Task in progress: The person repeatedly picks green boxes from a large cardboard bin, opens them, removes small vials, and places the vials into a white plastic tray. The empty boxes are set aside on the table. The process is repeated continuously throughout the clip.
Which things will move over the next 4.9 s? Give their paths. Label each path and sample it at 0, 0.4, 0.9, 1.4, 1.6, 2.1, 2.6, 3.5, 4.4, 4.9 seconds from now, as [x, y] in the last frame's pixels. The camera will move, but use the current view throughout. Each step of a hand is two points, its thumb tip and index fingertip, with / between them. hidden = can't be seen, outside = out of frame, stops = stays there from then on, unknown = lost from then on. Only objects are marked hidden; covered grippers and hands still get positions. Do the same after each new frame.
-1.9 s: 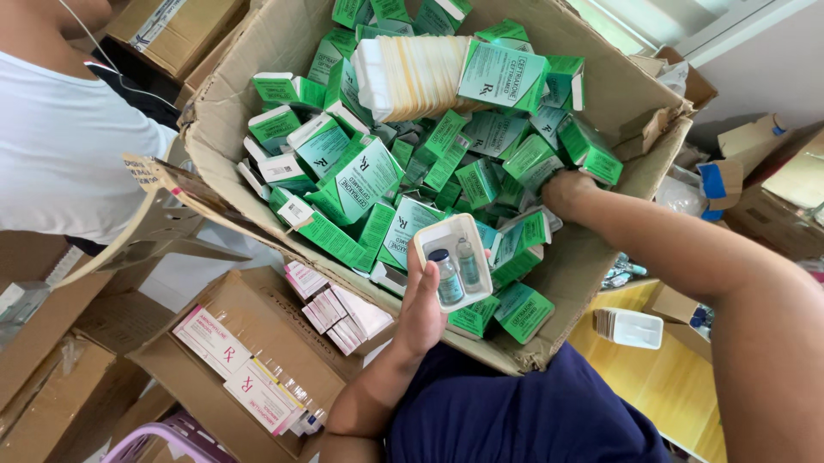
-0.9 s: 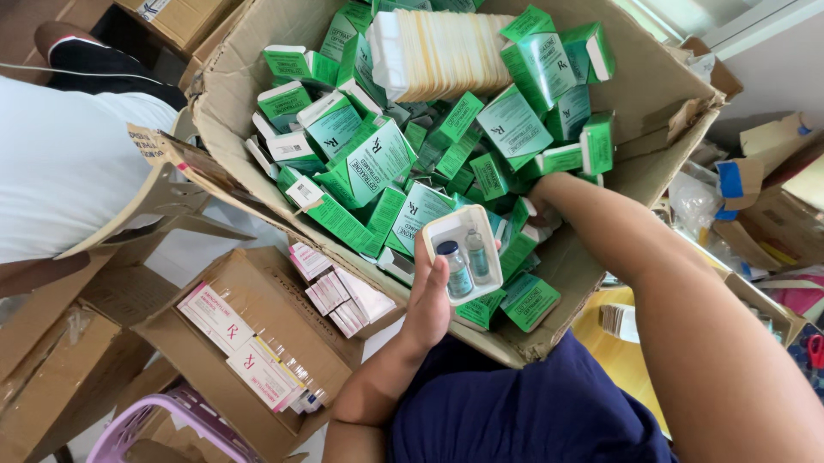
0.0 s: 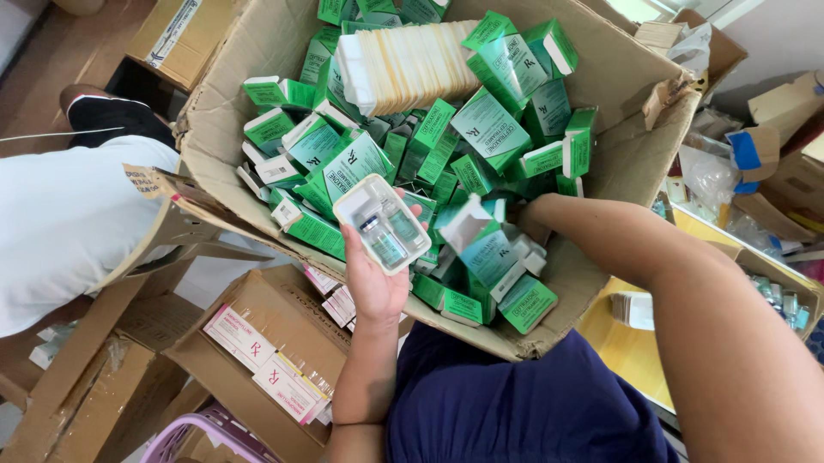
white plastic tray with two vials: [381, 224] [383, 219] [383, 217] [381, 222] [383, 222] [484, 277] [546, 311] [435, 241] [505, 280] [566, 333]
empty white plastic tray: hidden hidden hidden [535, 225] [522, 221] [526, 227] [526, 227] [512, 217] [684, 290] [684, 350]
empty white plastic tray: hidden hidden hidden [507, 254] [497, 240] stops
few folded paper leaflets: hidden [536, 246] [541, 250] [575, 261] [593, 267] [657, 288] [567, 349] [623, 362] stops
green medicine box: [483, 247] [463, 270] stops
left hand: [344, 225]/[373, 185] [343, 222]/[375, 182] [342, 223]/[372, 182] [343, 223]/[373, 185] [346, 222]/[377, 186] [447, 259]/[492, 234] [521, 289]/[557, 271] [399, 236]/[434, 205] [476, 263]/[514, 240] [548, 314]/[574, 289]
right hand: [525, 250]/[525, 248] [527, 255]/[525, 252] [523, 257]/[518, 254] [547, 232]/[535, 226] [541, 218]/[524, 203] [630, 310]/[643, 284] [557, 359]/[567, 331] [523, 257]/[497, 248] [663, 321]/[666, 320] [650, 350]/[651, 354]

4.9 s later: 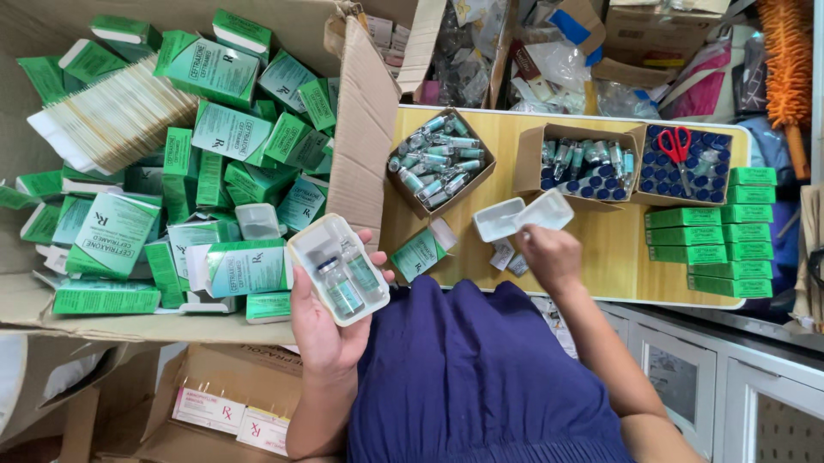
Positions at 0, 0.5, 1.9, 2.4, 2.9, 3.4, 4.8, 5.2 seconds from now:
white plastic tray with two vials: [337, 269] [328, 294] [290, 282] [290, 278] [290, 275] [267, 281] [165, 251] [166, 249]
empty white plastic tray: [546, 213] [512, 213] [520, 212] [512, 208] [512, 211] [516, 199] stops
green medicine box: hidden hidden hidden hidden hidden hidden [145, 119] [195, 172]
left hand: [292, 264]/[336, 225] [283, 302]/[314, 253] [241, 297]/[272, 242] [242, 292]/[274, 238] [241, 288]/[273, 234] [218, 297]/[247, 240] [126, 267]/[151, 221] [126, 267]/[152, 219]
right hand: [522, 230]/[525, 232] [486, 228]/[494, 223] [534, 229]/[513, 195] [515, 248]/[507, 226] [519, 235]/[508, 227] [505, 241]/[503, 224] [318, 157]/[321, 155] [374, 197]/[370, 186]

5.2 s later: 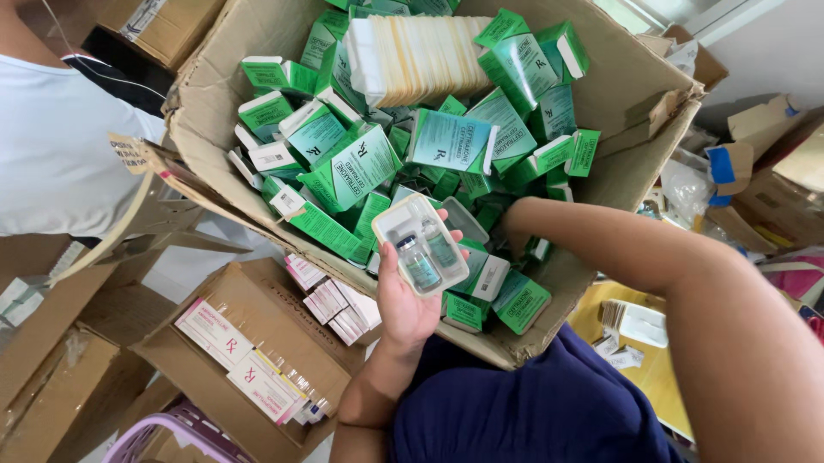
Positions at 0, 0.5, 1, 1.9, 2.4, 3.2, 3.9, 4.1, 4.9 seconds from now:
white plastic tray with two vials: [420, 244] [414, 244] [435, 253] [428, 251] [420, 245] [641, 380] [643, 401] [666, 414] [649, 418]
bunch of folded paper leaflets: hidden hidden hidden hidden [540, 250] [642, 384] [659, 378] stops
green medicine box: hidden [506, 165] [503, 206] [503, 206] [495, 214] [473, 286] stops
left hand: [380, 242]/[416, 206] [374, 242]/[411, 205] [395, 251]/[428, 211] [389, 252]/[425, 211] [383, 242]/[417, 206] [630, 361]/[654, 349] [636, 388]/[655, 373] [660, 395]/[681, 389] [641, 384]/[629, 365]
right hand: [522, 258]/[515, 242] [534, 207]/[543, 187] [509, 263]/[513, 258] [514, 264]/[505, 261] [560, 255]/[534, 239] [648, 384]/[648, 373] [656, 438]/[677, 425] [651, 444]/[660, 442] [659, 427]/[660, 402]

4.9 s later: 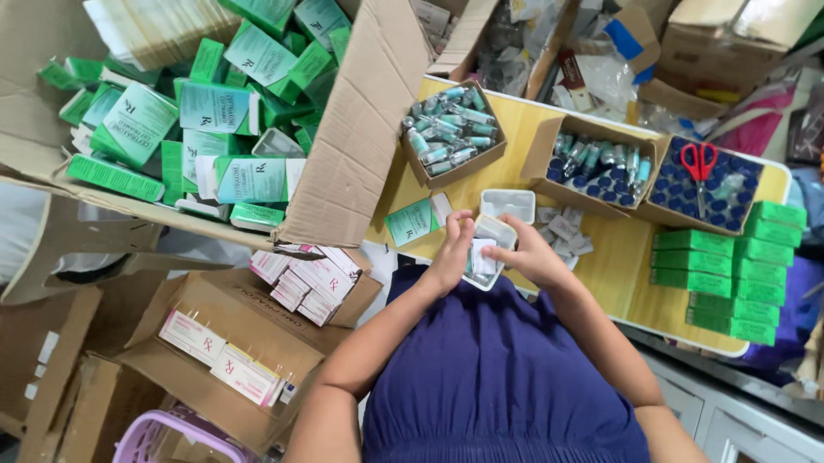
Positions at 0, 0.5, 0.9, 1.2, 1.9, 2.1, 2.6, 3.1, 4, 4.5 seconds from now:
white plastic tray with two vials: [487, 251] [511, 227] [469, 217] [454, 206] [461, 216] [477, 222] hidden hidden hidden hidden
green medicine box: [416, 220] [413, 209] [416, 221] [404, 226] [423, 225] [442, 230] [471, 240] [509, 261] [529, 263] [574, 246]
single folded paper leaflet: [484, 256] [511, 227] [471, 216] [453, 206] [457, 216] [471, 224] hidden hidden hidden hidden
left hand: [465, 221]/[470, 214] [413, 238]/[415, 198] [422, 251]/[417, 200] [406, 256]/[402, 199] [424, 259]/[420, 198] [436, 261]/[438, 203] [468, 271]/[464, 209] [512, 292]/[514, 231] [535, 290]/[520, 214] [566, 287]/[578, 215]
right hand: [482, 251]/[487, 231] [520, 219]/[523, 208] [479, 212]/[481, 193] [460, 202]/[468, 187] [462, 215]/[475, 192] [469, 229]/[487, 200] [513, 242]/[507, 229] [531, 252]/[557, 220] [544, 262]/[548, 241] [569, 262]/[605, 236]

